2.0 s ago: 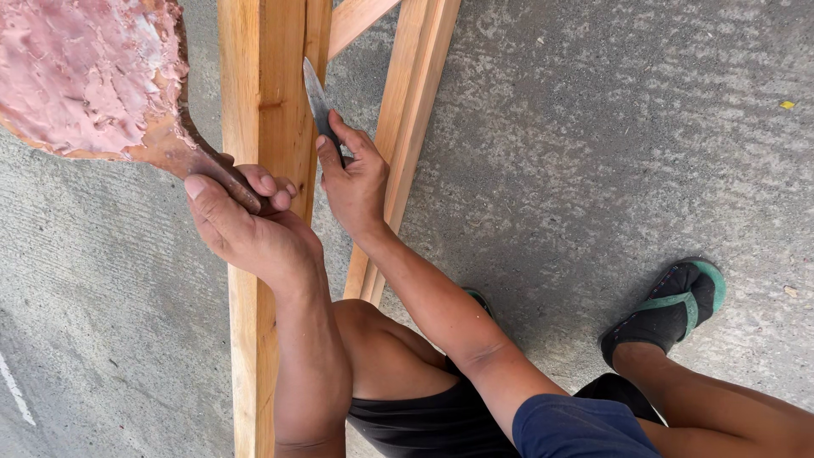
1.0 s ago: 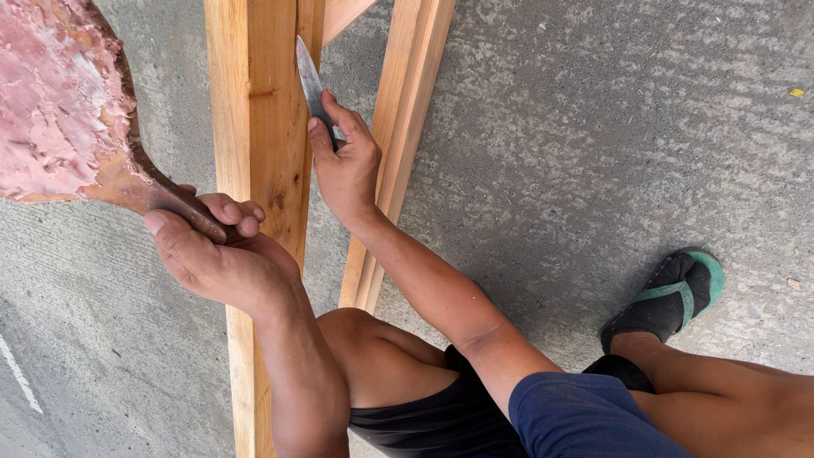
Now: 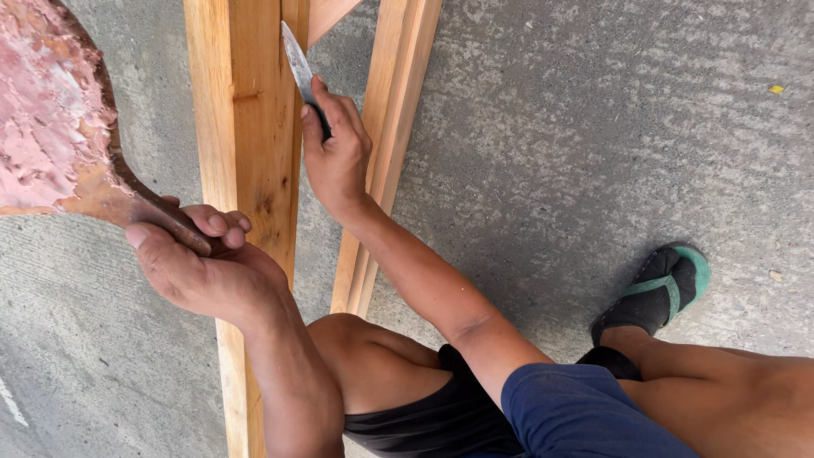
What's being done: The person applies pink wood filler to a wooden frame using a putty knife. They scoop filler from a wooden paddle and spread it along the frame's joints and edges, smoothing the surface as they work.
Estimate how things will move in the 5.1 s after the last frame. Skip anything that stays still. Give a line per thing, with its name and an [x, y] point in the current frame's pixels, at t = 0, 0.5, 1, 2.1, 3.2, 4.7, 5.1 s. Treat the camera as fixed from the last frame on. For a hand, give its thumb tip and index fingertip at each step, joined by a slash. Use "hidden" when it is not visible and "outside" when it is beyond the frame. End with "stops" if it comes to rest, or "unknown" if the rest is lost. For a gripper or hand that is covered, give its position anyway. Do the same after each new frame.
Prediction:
wooden paddle with pink filler: [51, 127] [56, 100] [64, 88] [42, 79] [63, 119] [25, 102] [31, 97]
putty knife with black handle: [305, 81] [310, 87] [305, 91] [312, 64] [308, 62] [322, 35] outside
left hand: [121, 240]/[173, 210] [133, 213]/[174, 186] [135, 195]/[171, 170] [135, 195]/[174, 170] [138, 233]/[177, 202] [135, 219]/[177, 196] [145, 215]/[185, 196]
right hand: [304, 112]/[312, 83] [317, 117]/[326, 81] [307, 122]/[313, 88] [317, 80]/[325, 39] [310, 89]/[315, 53] [326, 72]/[340, 31] [288, 12]/[294, 29]

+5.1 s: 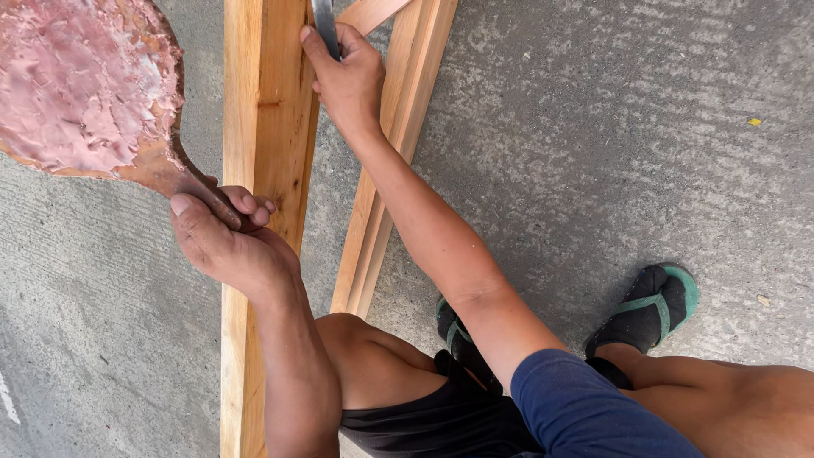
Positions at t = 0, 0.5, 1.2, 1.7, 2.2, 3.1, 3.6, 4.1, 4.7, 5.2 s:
wooden paddle with pink filler: [92, 95] [100, 94] [110, 110] [119, 107] [125, 102] [104, 154] [81, 145] [109, 130] [114, 105] [109, 123]
putty knife with black handle: [326, 22] [366, 105] [311, 128] [311, 116] [310, 128] [302, 103] [322, 107] [302, 103] [303, 112] [305, 102]
left hand: [173, 204]/[209, 191] [172, 198]/[210, 192] [161, 213]/[200, 195] [167, 210]/[205, 192] [170, 206]/[206, 186] [140, 261]/[177, 226] [136, 252]/[178, 221] [151, 237]/[190, 212] [162, 215]/[198, 192] [154, 225]/[189, 203]
right hand: [312, 37]/[317, 52] [346, 122]/[360, 115] [311, 156]/[313, 135] [309, 145]/[310, 123] [311, 152]/[309, 133] [299, 135]/[300, 113] [324, 126]/[324, 106] [300, 127]/[301, 109] [302, 140]/[303, 119] [306, 126]/[307, 107]

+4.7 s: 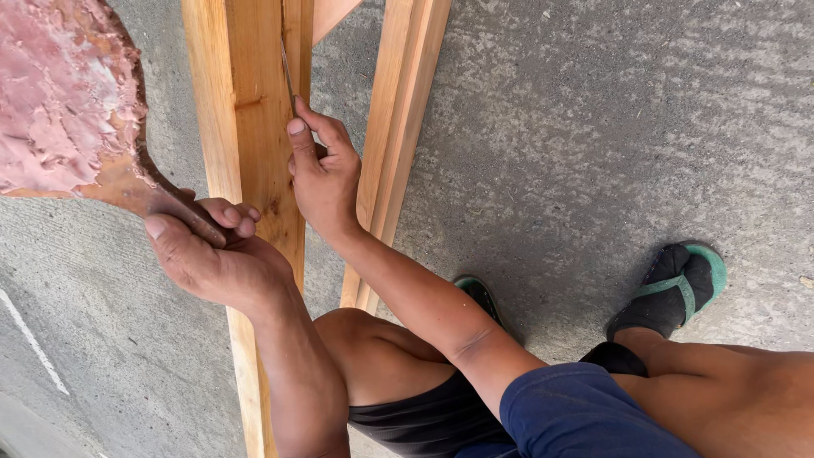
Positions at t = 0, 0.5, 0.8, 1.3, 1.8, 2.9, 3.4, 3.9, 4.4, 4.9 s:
wooden paddle with pink filler: [70, 112] [69, 131] [63, 160] [51, 140] [62, 144] [61, 116] [61, 157] [59, 116] [65, 90] [75, 91]
putty knife with black handle: [291, 95] [293, 83] [297, 73] [301, 71] [306, 26] [297, 62] [297, 44] [305, 53] [306, 67] [313, 50]
left hand: [143, 231]/[183, 199] [137, 243]/[175, 210] [130, 275]/[170, 236] [131, 258]/[172, 223] [136, 258]/[182, 228] [148, 242]/[193, 217] [136, 271]/[177, 234] [151, 243]/[203, 235] [157, 224]/[215, 229] [165, 222]/[212, 217]
right hand: [292, 128]/[292, 103] [295, 111]/[296, 89] [307, 96]/[306, 70] [305, 103]/[304, 76] [307, 70]/[306, 45] [303, 97]/[300, 71] [301, 76]/[297, 48] [314, 78]/[312, 50] [316, 82]/[311, 59] [320, 71]/[318, 47]

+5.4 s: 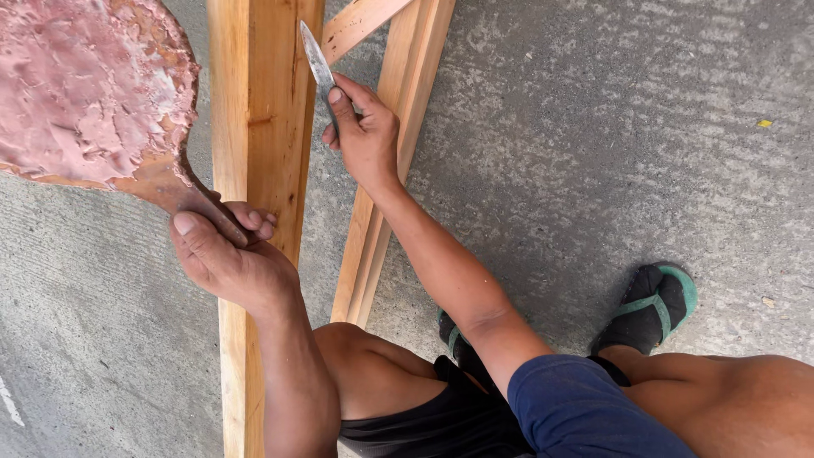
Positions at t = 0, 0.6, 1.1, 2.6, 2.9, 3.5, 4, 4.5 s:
wooden paddle with pink filler: [102, 104] [97, 109] [73, 114] outside outside outside outside outside
putty knife with black handle: [324, 79] [320, 74] [321, 63] [485, 69] [473, 84] [443, 102] [468, 94] [462, 42]
left hand: [175, 225]/[219, 223] [176, 234]/[219, 230] [162, 238]/[206, 233] [351, 91]/[374, 111] [347, 87]/[378, 107] [351, 86]/[382, 117] [360, 87]/[384, 119] [361, 91]/[386, 124]
right hand: [334, 89]/[330, 71] [329, 87]/[328, 68] [334, 81]/[330, 52] [498, 89]/[498, 57] [482, 107]/[483, 74] [471, 111]/[460, 83] [495, 106]/[486, 75] [484, 77]/[478, 42]

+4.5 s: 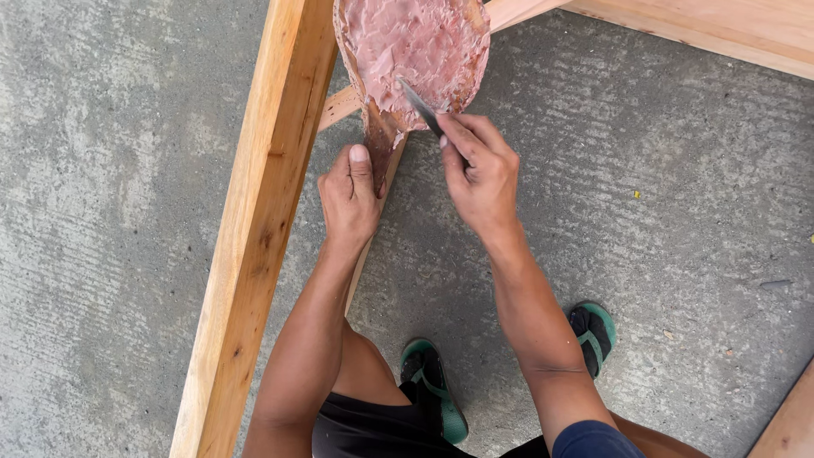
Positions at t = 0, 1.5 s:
wooden paddle with pink filler: [408, 64] [401, 82]
right hand: [445, 144]/[442, 120] [434, 138]/[427, 109]

